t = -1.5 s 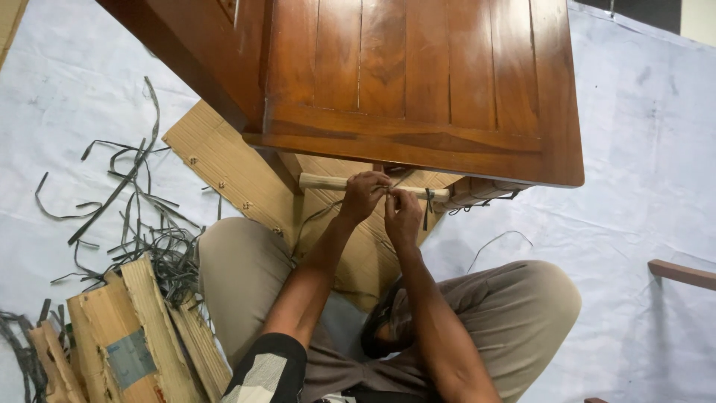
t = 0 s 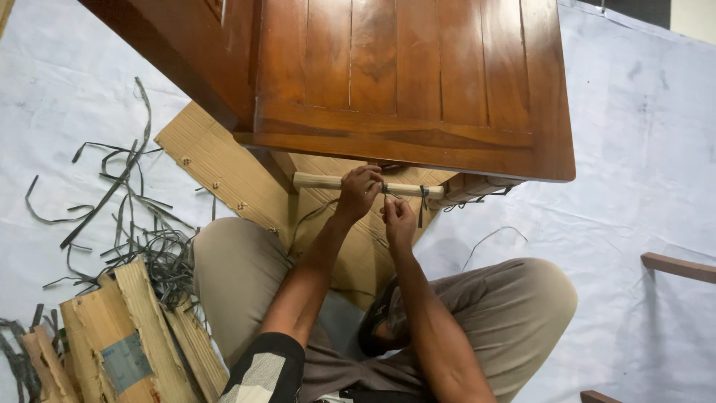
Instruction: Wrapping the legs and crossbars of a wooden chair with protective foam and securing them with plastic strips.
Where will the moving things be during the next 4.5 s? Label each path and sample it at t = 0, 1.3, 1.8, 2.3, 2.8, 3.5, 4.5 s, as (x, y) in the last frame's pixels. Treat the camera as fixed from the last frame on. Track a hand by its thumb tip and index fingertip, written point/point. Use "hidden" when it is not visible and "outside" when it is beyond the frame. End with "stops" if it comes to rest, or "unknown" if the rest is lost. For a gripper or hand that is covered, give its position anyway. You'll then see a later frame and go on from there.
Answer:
dark plastic tying strip: (311, 214) (311, 214) (311, 214) (316, 214) (328, 219) (352, 247) (349, 228)
left hand: (380, 184)/(382, 183) (384, 196)/(384, 177) (370, 207)/(373, 184) (311, 240)/(308, 233) (329, 231)/(326, 221) (347, 189)/(351, 176) (361, 180)/(361, 177)
right hand: (388, 200)/(386, 204) (374, 228)/(372, 233) (359, 239)/(359, 241) (339, 251)/(342, 250) (346, 227)/(345, 227) (360, 210)/(362, 204) (358, 196)/(358, 190)

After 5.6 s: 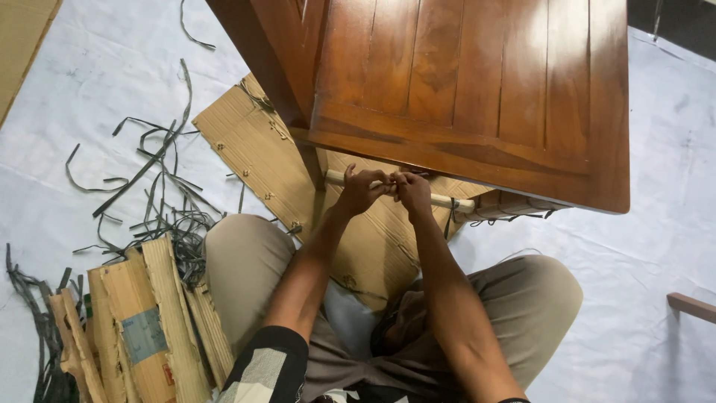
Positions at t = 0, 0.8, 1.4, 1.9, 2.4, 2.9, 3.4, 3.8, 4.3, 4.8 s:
right hand: (396, 172)/(391, 177) (382, 197)/(389, 191) (387, 203)/(384, 200) (389, 205)/(385, 204) (387, 203)/(385, 201) (394, 195)/(397, 198) (394, 197)/(393, 196) (389, 199)/(389, 198) (395, 195)/(392, 199) (392, 194)/(392, 195)

